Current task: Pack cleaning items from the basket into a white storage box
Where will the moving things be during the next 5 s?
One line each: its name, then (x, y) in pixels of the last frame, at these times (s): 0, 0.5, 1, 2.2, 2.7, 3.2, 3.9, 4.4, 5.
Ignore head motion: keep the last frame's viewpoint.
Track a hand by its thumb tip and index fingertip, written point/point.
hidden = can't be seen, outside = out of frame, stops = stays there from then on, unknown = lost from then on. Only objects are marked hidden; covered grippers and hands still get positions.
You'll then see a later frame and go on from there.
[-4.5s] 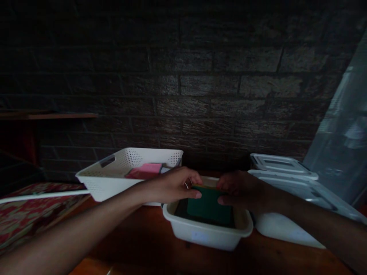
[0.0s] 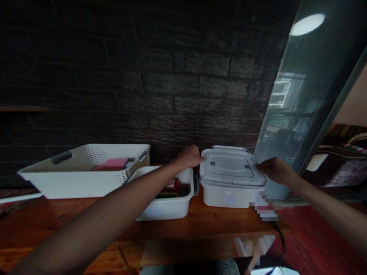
gray box lid: (232, 166) (198, 137) (155, 168) (157, 182) (158, 183) (159, 182) (159, 182) (158, 182) (156, 185)
white storage box: (165, 201) (165, 201) (165, 201) (165, 201) (165, 201) (161, 206) (160, 206) (158, 205) (156, 208)
left hand: (201, 161)/(200, 163) (164, 136)/(161, 138) (111, 166)/(121, 163) (122, 191)/(130, 181) (122, 188)/(126, 195) (127, 188)/(128, 189) (125, 189)/(132, 182) (126, 188)/(134, 182) (121, 193)/(130, 188)
right hand: (258, 166)/(261, 172) (232, 145)/(231, 149) (190, 166)/(192, 177) (188, 188)/(188, 188) (194, 197)/(194, 203) (187, 191)/(191, 181) (186, 190)/(193, 178) (187, 189)/(189, 176) (186, 190)/(187, 181)

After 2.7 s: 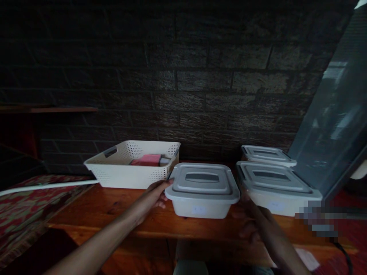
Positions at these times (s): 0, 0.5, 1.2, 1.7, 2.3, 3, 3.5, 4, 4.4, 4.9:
gray box lid: (202, 180) (203, 178) (202, 178) (201, 178) (201, 181) (217, 141) (298, 128) (290, 144) (289, 146) (288, 147)
white storage box: (202, 202) (202, 202) (202, 201) (201, 201) (201, 204) (215, 168) (295, 152) (291, 165) stops
left hand: (172, 181)/(174, 188) (176, 182)/(174, 183) (174, 182)/(175, 176) (174, 181)/(177, 176) (171, 186)/(175, 182) (173, 140)/(176, 150) (259, 126)/(252, 139) (260, 145)/(256, 153) stops
right hand: (246, 197)/(239, 203) (235, 189)/(233, 180) (232, 188)/(233, 177) (233, 188)/(230, 174) (233, 188)/(228, 179) (261, 151)/(251, 153) (345, 131)/(334, 137) (329, 150)/(317, 154) (326, 153)/(313, 153) (327, 153)/(315, 152)

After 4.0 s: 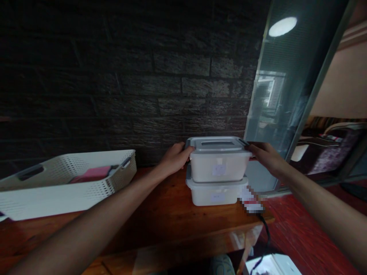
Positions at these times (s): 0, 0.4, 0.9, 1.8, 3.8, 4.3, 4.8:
small white box with gray lid: hidden hidden hidden hidden (189, 159) (174, 170) (149, 188)
left hand: (193, 148)/(191, 156) (194, 149)/(190, 158) (193, 149)/(190, 158) (194, 184)/(192, 166) (179, 153)/(180, 155) unknown
right hand: (245, 146)/(241, 150) (245, 148)/(240, 149) (245, 149)/(241, 148) (250, 173)/(245, 164) unknown

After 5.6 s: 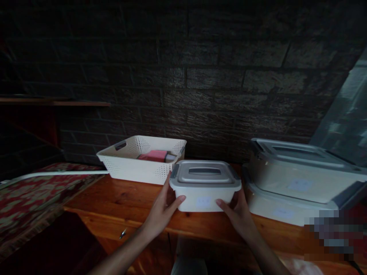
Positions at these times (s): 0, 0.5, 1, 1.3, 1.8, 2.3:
left hand: (182, 195)/(171, 172) (182, 186)/(174, 172) (184, 184)/(178, 170) stops
right hand: (220, 199)/(235, 177) (225, 187)/(239, 172) stops

